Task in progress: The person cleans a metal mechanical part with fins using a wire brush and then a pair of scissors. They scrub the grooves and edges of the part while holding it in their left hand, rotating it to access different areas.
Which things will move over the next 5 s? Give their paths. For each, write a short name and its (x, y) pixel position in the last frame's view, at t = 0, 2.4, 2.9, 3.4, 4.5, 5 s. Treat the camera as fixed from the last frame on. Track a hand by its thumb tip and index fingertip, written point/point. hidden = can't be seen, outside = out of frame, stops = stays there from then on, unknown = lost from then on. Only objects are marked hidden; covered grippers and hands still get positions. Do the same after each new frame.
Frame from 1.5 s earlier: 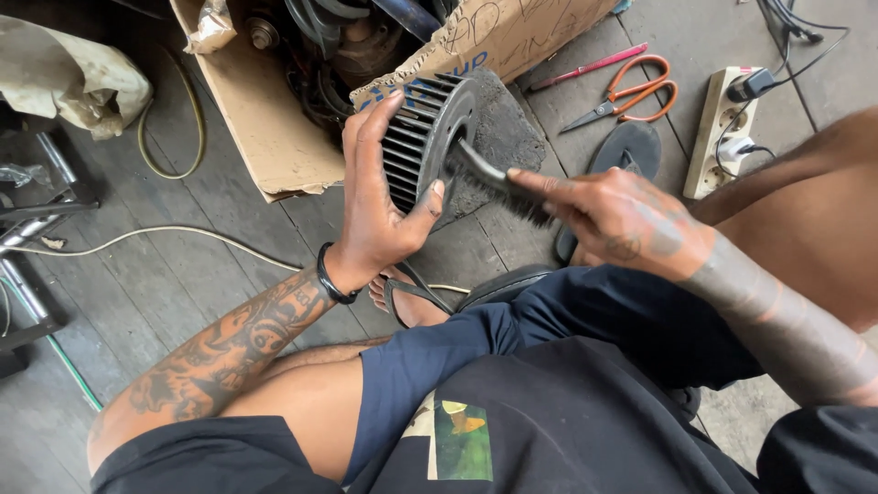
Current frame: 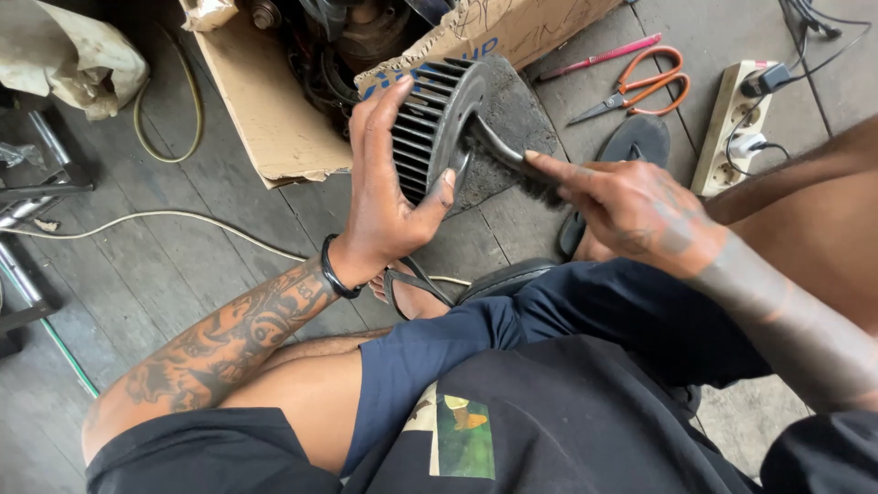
round finned metal part: (436, 133) (418, 149) (428, 152) (423, 151) (403, 157) (414, 142)
wire brush with red handle: (546, 178) hidden hidden (759, 213) (663, 89) (598, 36)
left hand: (445, 174)/(406, 81) (373, 212)/(346, 119) (389, 214)/(369, 128) (401, 215)/(372, 121) (378, 168)/(353, 100) (402, 168)/(356, 95)

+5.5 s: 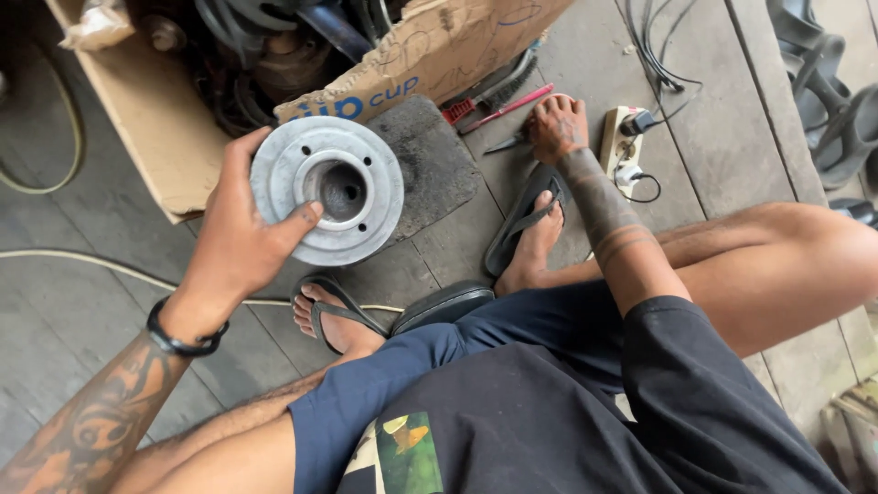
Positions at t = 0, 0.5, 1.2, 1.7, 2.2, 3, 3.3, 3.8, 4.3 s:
round finned metal part: (328, 189) (310, 202) (325, 226) (326, 234) (327, 236) (327, 246) stops
orange-handled scissors: (532, 132) (522, 126) (479, 285) (419, 345) (410, 329) (418, 329) stops
left hand: (308, 212)/(269, 137) (311, 238)/(241, 146) (326, 266)/(250, 191) (329, 274)/(262, 195) (331, 269)/(265, 200) (325, 268)/(287, 193) stops
right hand: (536, 132)/(541, 114) (534, 139)/(539, 105) (514, 292)/(513, 231) (439, 349)/(424, 320) (444, 316)/(429, 300) (462, 300)/(419, 263) (461, 302)/(416, 261) (458, 310)/(415, 261) (450, 326)/(415, 263)

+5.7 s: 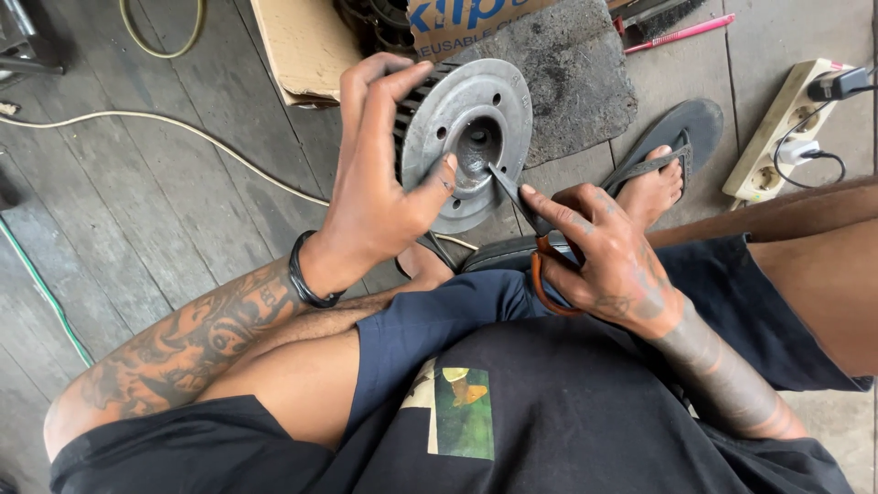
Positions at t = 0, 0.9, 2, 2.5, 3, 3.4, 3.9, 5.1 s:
round finned metal part: (464, 143) (497, 133) (488, 132) (494, 138) (494, 148) (495, 126) (535, 71) (555, 66)
orange-handled scissors: (546, 247) (579, 191) (553, 243) (565, 253) (571, 268) (579, 256) (597, 234) (609, 206)
left hand: (447, 164)/(426, 70) (510, 184)/(494, 163) (501, 180)/(485, 162) (503, 195)/(482, 174) (485, 191)/(502, 97) (497, 137)/(504, 43) (546, 79)/outside (554, 121)/(562, 6)
right hand: (549, 257)/(526, 189) (591, 207)/(582, 147) (630, 229)/(508, 227) (583, 247)/(525, 249) (555, 249)/(516, 218) (553, 235)/(535, 175) (580, 200)/(574, 150) (578, 164)/(569, 125)

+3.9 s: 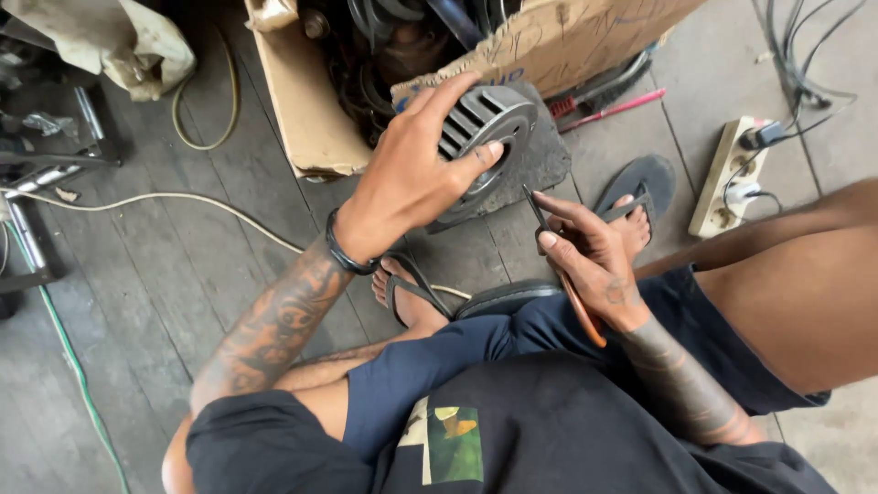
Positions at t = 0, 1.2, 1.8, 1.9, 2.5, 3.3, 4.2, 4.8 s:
orange-handled scissors: (564, 272) (568, 247) (564, 250) (561, 253) (554, 247) (548, 261) (552, 264) (549, 253)
left hand: (488, 151)/(474, 73) (499, 183)/(493, 95) (509, 193)/(500, 97) (510, 187)/(496, 94) (506, 187)/(489, 93) (489, 179)/(473, 91) (487, 180)/(468, 93) (484, 179)/(465, 93)
right hand: (545, 243)/(535, 200) (537, 212)/(525, 179) (538, 212)/(523, 181) (531, 217)/(520, 190) (531, 214)/(521, 178) (525, 232)/(506, 197) (527, 231)/(510, 195) (528, 224)/(513, 187)

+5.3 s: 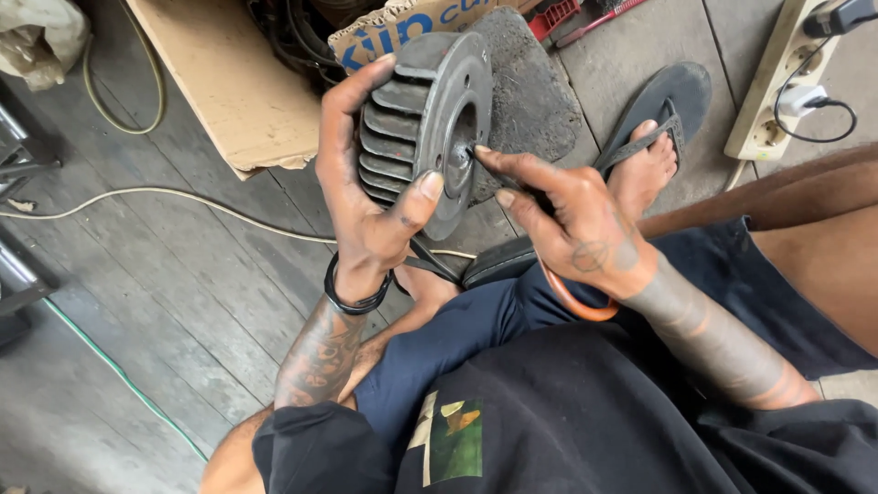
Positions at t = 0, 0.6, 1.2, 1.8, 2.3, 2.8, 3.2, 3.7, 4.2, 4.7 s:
orange-handled scissors: (542, 231) (545, 240) (553, 223) (564, 204) (563, 202) (572, 179) (574, 177) (587, 166) (560, 239) (544, 255)
left hand: (428, 187)/(384, 67) (455, 195)/(410, 75) (457, 183)/(412, 66) (461, 181)/(410, 65) (449, 170)/(402, 61) (456, 169)/(412, 56) (459, 171)/(417, 57) (458, 166)/(419, 52) (439, 182)/(407, 62) (432, 201)/(397, 78)
right hand: (510, 200)/(486, 159) (507, 200)/(482, 160) (518, 176)/(489, 133) (520, 157)/(492, 116) (515, 169)/(485, 132) (519, 154)/(496, 119) (524, 163)/(503, 129) (526, 158)/(502, 136) (512, 203)/(493, 171) (494, 209)/(471, 189)

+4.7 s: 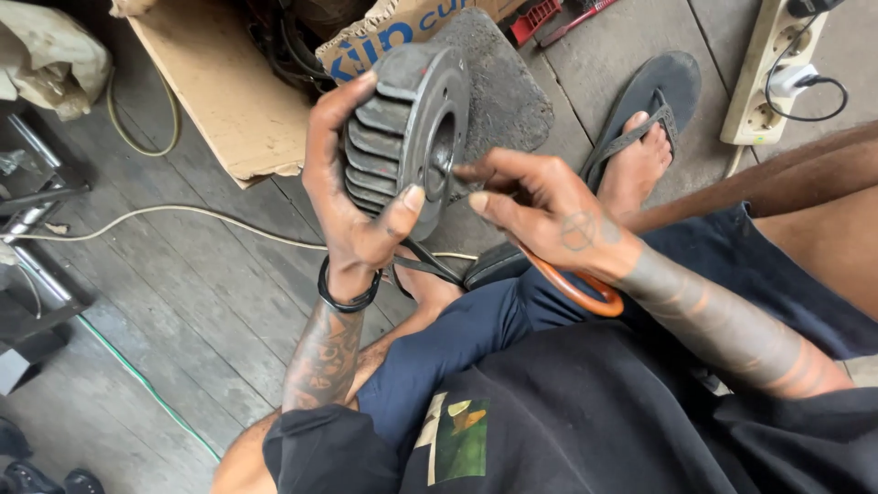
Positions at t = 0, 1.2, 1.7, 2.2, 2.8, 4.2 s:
round finned metal part: (406, 137) (408, 145) (407, 144) (410, 148) (406, 148) (402, 156)
left hand: (412, 200)/(369, 83) (424, 211)/(375, 104) (414, 213)/(366, 101) (408, 214)/(365, 107) (412, 218)/(365, 108) (412, 234)/(370, 116)
right hand: (482, 204)/(458, 186) (483, 206)/(460, 184) (490, 195)/(465, 175) (481, 209)/(457, 195) (489, 196)/(465, 177) (509, 218)/(485, 179)

